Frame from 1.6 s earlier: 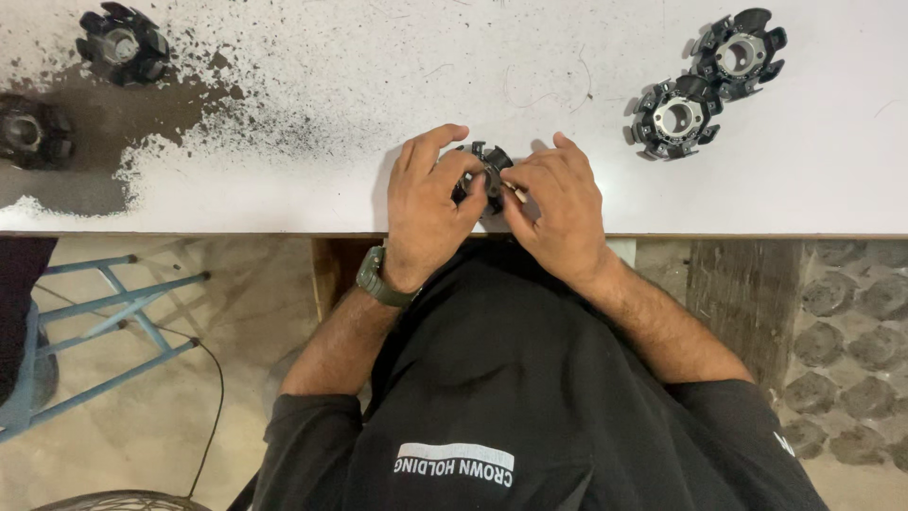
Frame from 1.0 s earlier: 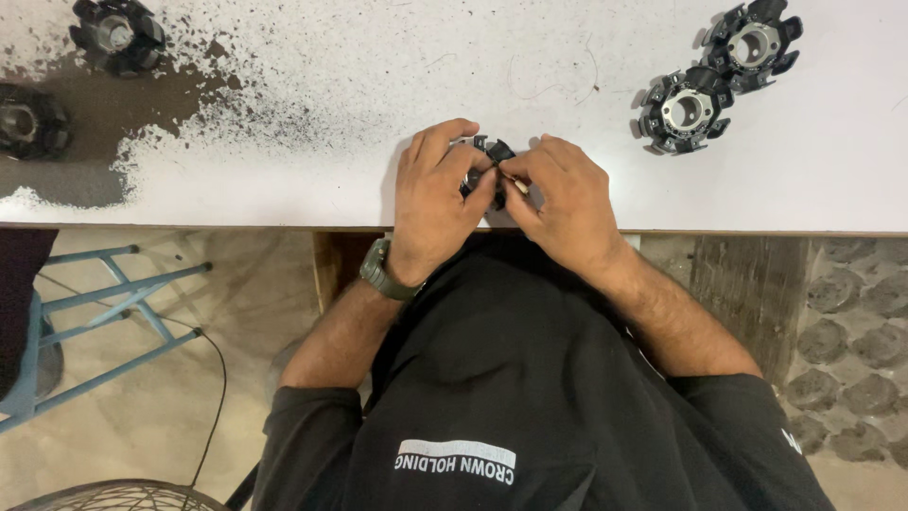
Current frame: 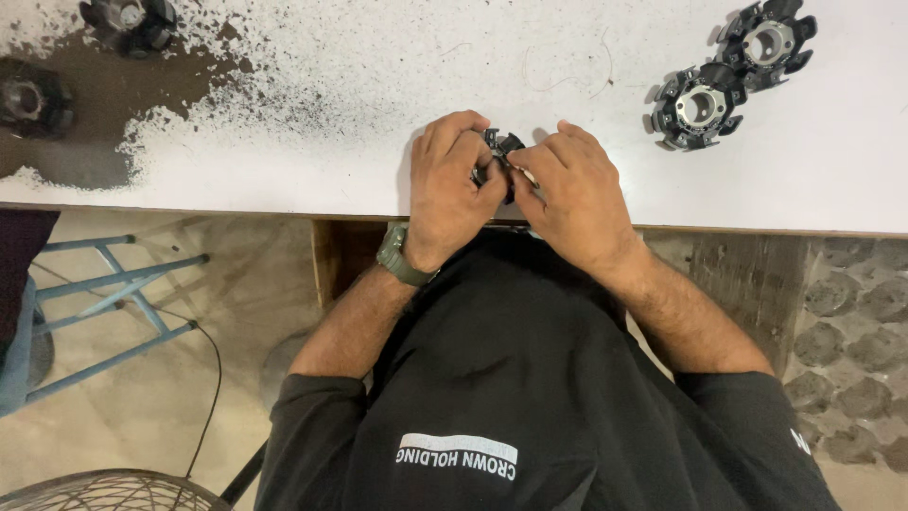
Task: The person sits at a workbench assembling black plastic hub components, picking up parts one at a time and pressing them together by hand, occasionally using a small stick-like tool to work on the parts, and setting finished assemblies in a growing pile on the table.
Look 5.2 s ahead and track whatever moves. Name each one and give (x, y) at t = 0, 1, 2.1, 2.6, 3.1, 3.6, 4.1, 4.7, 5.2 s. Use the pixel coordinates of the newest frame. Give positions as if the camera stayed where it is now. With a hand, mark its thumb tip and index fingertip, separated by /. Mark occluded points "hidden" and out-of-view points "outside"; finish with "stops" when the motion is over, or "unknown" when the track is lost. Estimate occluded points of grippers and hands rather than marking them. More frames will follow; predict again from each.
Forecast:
small blade with taped handle: (525, 175) (536, 162) (521, 175) (549, 177) (704, 112) (705, 108) (582, 167) (571, 162) (571, 188)
black spoked hub with metal centre: (491, 165) (496, 169) (498, 175) (533, 178) (681, 119) (684, 115) (693, 115) stops
black spoked hub with metal centre: hidden hidden hidden hidden outside (407, 45) (534, 170) stops
left hand: (491, 162)/(482, 164) (480, 160)/(485, 143) (472, 174)/(474, 163) (479, 170)/(476, 149) outside (433, 97)/outside (547, 201)/(526, 170) (525, 207)/(529, 184) (533, 178)/(529, 163)
right hand: (518, 175)/(517, 157) (530, 162)/(536, 147) (516, 181)/(518, 169) (546, 175)/(550, 166) (697, 114)/(712, 110) (701, 109)/(717, 107) (587, 176)/(599, 165) (569, 172)/(580, 157) (561, 187)/(570, 175)

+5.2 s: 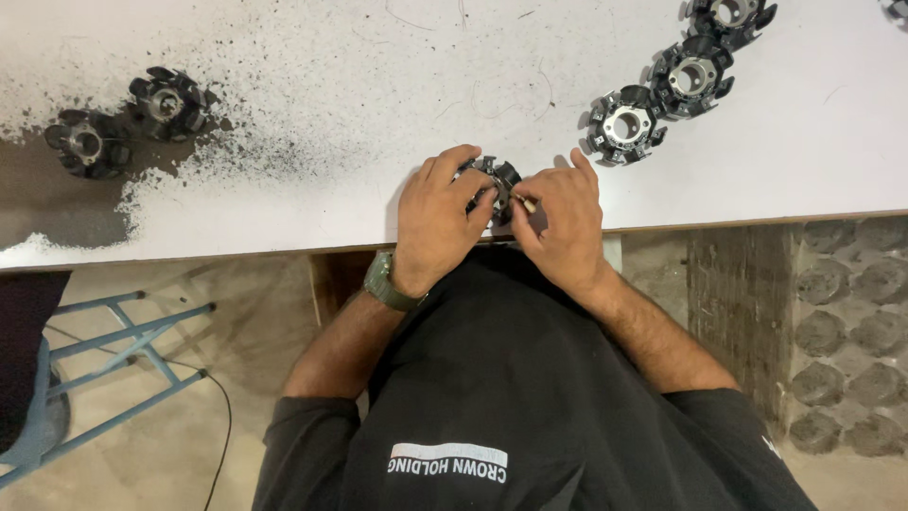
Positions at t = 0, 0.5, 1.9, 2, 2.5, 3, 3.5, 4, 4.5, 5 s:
small blade with taped handle: (524, 202) (517, 199) (526, 194) (527, 191) (524, 188) (520, 203) (519, 206) (514, 205) (572, 173) (608, 142)
black spoked hub with metal centre: (487, 190) (487, 192) (483, 194) (484, 192) (487, 195) (495, 200) (492, 201) (492, 200) (553, 174) (589, 150)
black spoked hub with metal centre: (167, 105) (167, 105) (167, 105) (167, 105) (167, 105) (167, 105) (167, 105) (167, 105) (167, 105) (272, 135)
left hand: (488, 196)/(483, 183) (495, 198)/(490, 188) (484, 191)/(474, 171) (484, 189)/(477, 170) (473, 195)/(477, 180) (480, 187)/(481, 173) (479, 190)/(475, 182) (472, 199)/(470, 186) (339, 129)/(304, 112) (303, 167)/(214, 74)
right hand: (516, 202)/(520, 190) (512, 199)/(516, 188) (518, 192)/(523, 183) (516, 190)/(521, 181) (518, 188)/(522, 178) (509, 204)/(511, 190) (509, 204)/(509, 195) (503, 204)/(505, 193) (557, 168)/(562, 160) (600, 141)/(612, 137)

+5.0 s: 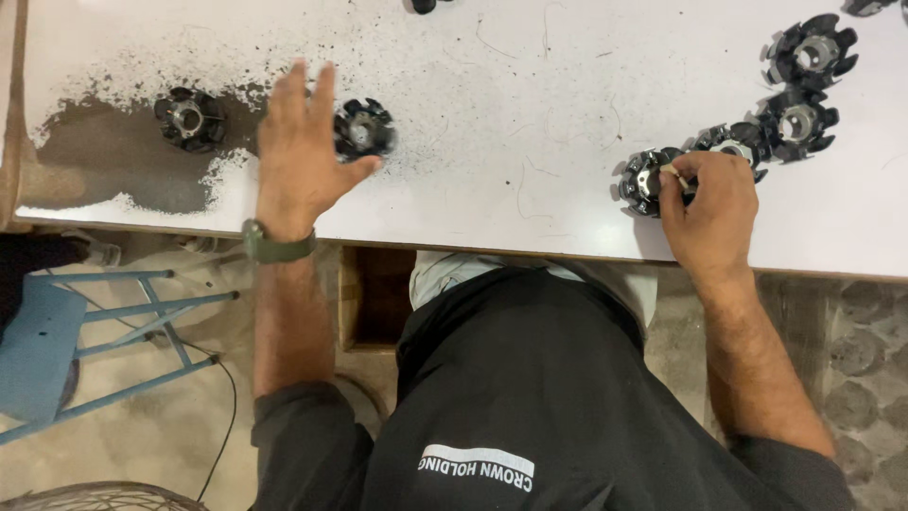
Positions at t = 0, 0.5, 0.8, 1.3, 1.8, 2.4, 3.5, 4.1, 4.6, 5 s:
small blade with taped handle: (674, 176) (624, 192) (577, 201) (575, 200) (568, 212) (566, 207) (575, 201) (573, 195) (562, 205) (562, 212)
black spoked hub with metal centre: (654, 182) (679, 162) stops
black spoked hub with metal centre: (362, 131) (531, 198) (534, 199) (540, 200) (537, 202) (531, 199) (530, 204) stops
left hand: (379, 165)/(322, 71) (556, 227)/(526, 150) (533, 208)/(522, 196) (549, 208)/(548, 186) (536, 202)/(536, 191) (539, 199)/(534, 196) (528, 194)/(527, 174) (531, 194)/(533, 182) (527, 195)/(523, 186) (516, 201)/(519, 185)
right hand: (665, 175)/(679, 172) (629, 200)/(643, 192) (572, 201)/(580, 193) (571, 205)/(579, 191) (562, 213)/(567, 198) (562, 211)/(567, 197) (568, 202)/(577, 194) (565, 200)/(571, 186) (554, 209)/(559, 194) (553, 214)/(555, 199)

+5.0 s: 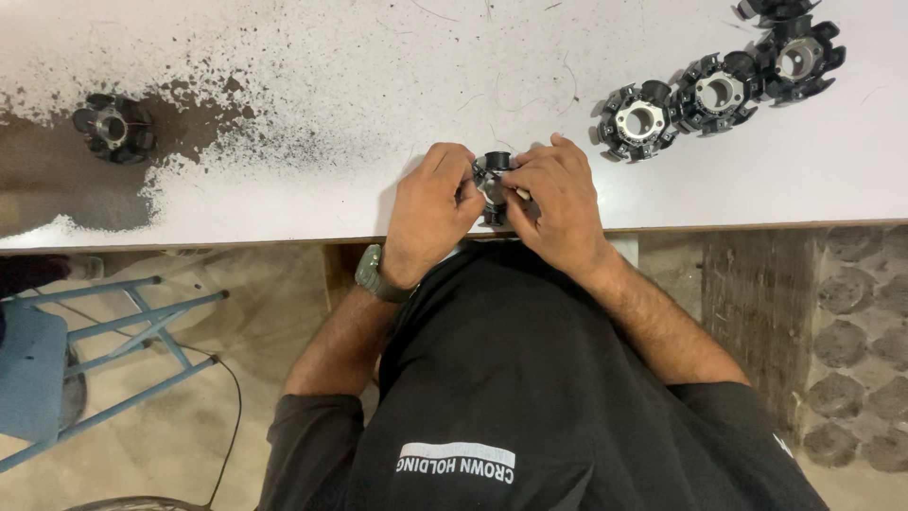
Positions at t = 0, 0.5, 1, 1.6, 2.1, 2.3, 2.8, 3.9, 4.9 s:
small blade with taped handle: (516, 190) (501, 186) (514, 153) (560, 167) (524, 178) (515, 188) (507, 183) (505, 186) (514, 181)
black spoked hub with metal centre: (492, 187) (492, 184) (575, 58) stops
black spoked hub with metal centre: (115, 128) (115, 128) (108, 128) (471, 181) (483, 180) (477, 179) (478, 179) (476, 185) (476, 187)
left hand: (468, 183)/(469, 165) (465, 191)/(461, 181) (148, 92)/(35, 89) (476, 222)/(482, 118) (485, 190)/(477, 167) (483, 186)/(476, 171) (481, 190)/(478, 177) (471, 181)/(462, 176) (473, 174)/(470, 160)
right hand: (509, 193)/(507, 178) (502, 179)/(500, 169) (519, 157)/(522, 146) (564, 174)/(573, 159) (522, 185)/(527, 167) (510, 190)/(512, 175) (502, 188)/(502, 171) (503, 190)/(502, 178) (504, 181)/(508, 169)

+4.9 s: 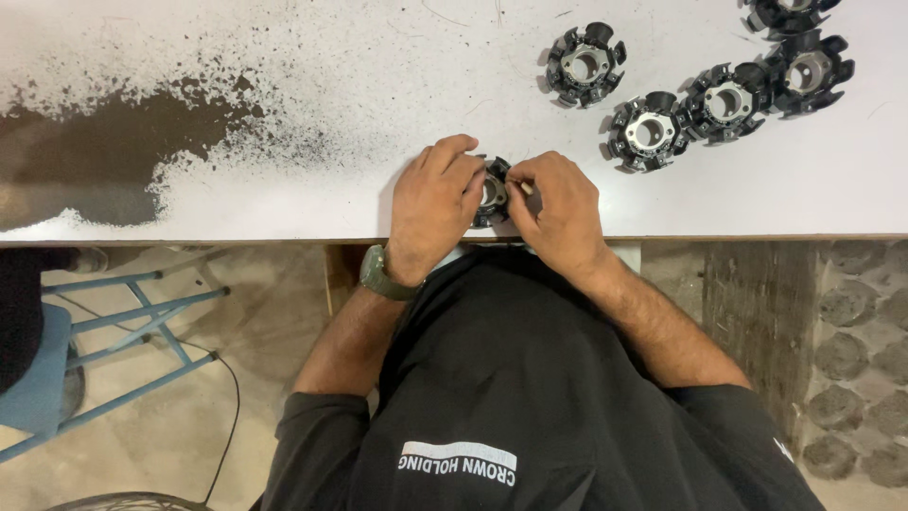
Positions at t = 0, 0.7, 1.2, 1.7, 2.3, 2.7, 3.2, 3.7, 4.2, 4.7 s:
small blade with taped handle: (521, 186) (515, 185) (516, 185) (513, 184) (506, 192) (504, 197) (503, 198) (530, 189) (558, 179) (558, 179)
black spoked hub with metal centre: (647, 132) (647, 132) (647, 132) (647, 132) (647, 132) (647, 132) (647, 132) (647, 132) (647, 132) (808, 84)
black spoked hub with metal centre: (482, 192) (480, 188) (479, 189) (481, 191) (486, 191) (485, 193) (484, 193) (484, 194) (494, 159) (594, 45)
left hand: (480, 178)/(478, 165) (468, 177)/(464, 163) (470, 180)/(465, 167) (473, 192)/(477, 177) (468, 183)/(469, 173) (460, 192)/(458, 185) (461, 192)/(459, 185) (462, 191)/(459, 182) (532, 195)/(516, 118) (614, 106)/outside
right hand: (511, 186)/(515, 174) (511, 188)/(515, 176) (510, 188)/(513, 175) (506, 189)/(511, 175) (501, 198)/(500, 182) (498, 202)/(496, 187) (495, 199)/(496, 188) (496, 197)/(493, 187) (602, 179)/(620, 161) (729, 129)/(774, 109)

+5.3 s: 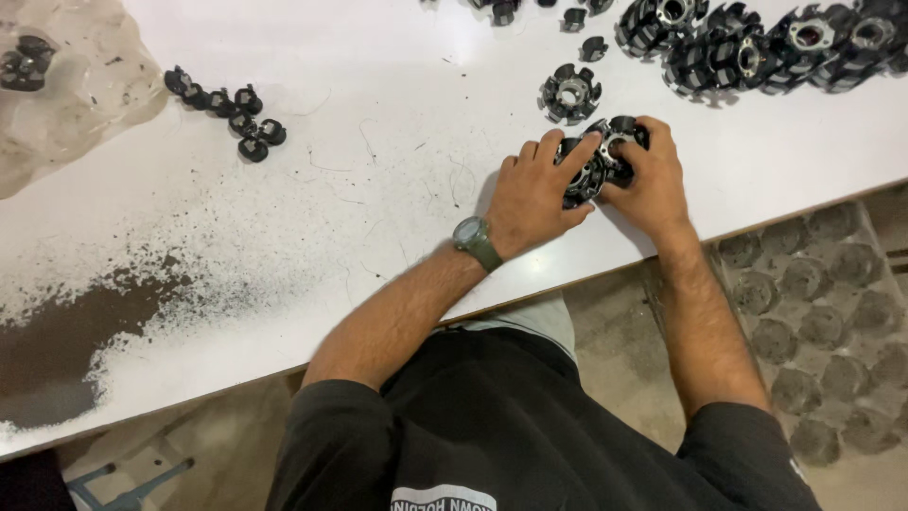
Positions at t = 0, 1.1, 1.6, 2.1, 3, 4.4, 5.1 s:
small blade with taped handle: (454, 265) (454, 265) (454, 265) (454, 265) (553, 162) (466, 242) (483, 247)
black spoked hub with metal centre: (620, 148) (639, 92) (673, 143) (755, 123) stops
black spoked hub with metal centre: (576, 173) (555, 176) (566, 153) (637, 81) stops
black spoked hub with metal centre: (577, 166) (556, 169) (566, 147) (647, 67) stops
bunch of small black plastic caps: (234, 111) (234, 111) (234, 111) (234, 111) (234, 111) (228, 114) (406, 234)
left hand: (586, 210)/(593, 133) (563, 208)/(572, 137) (580, 185)/(591, 111) (484, 133)/(467, 93) (453, 300)/(473, 247) outside/(209, 19) (420, 261)/(418, 221)
right hand: (601, 185)/(614, 150) (599, 122)/(629, 95) (639, 161)/(672, 136) unknown

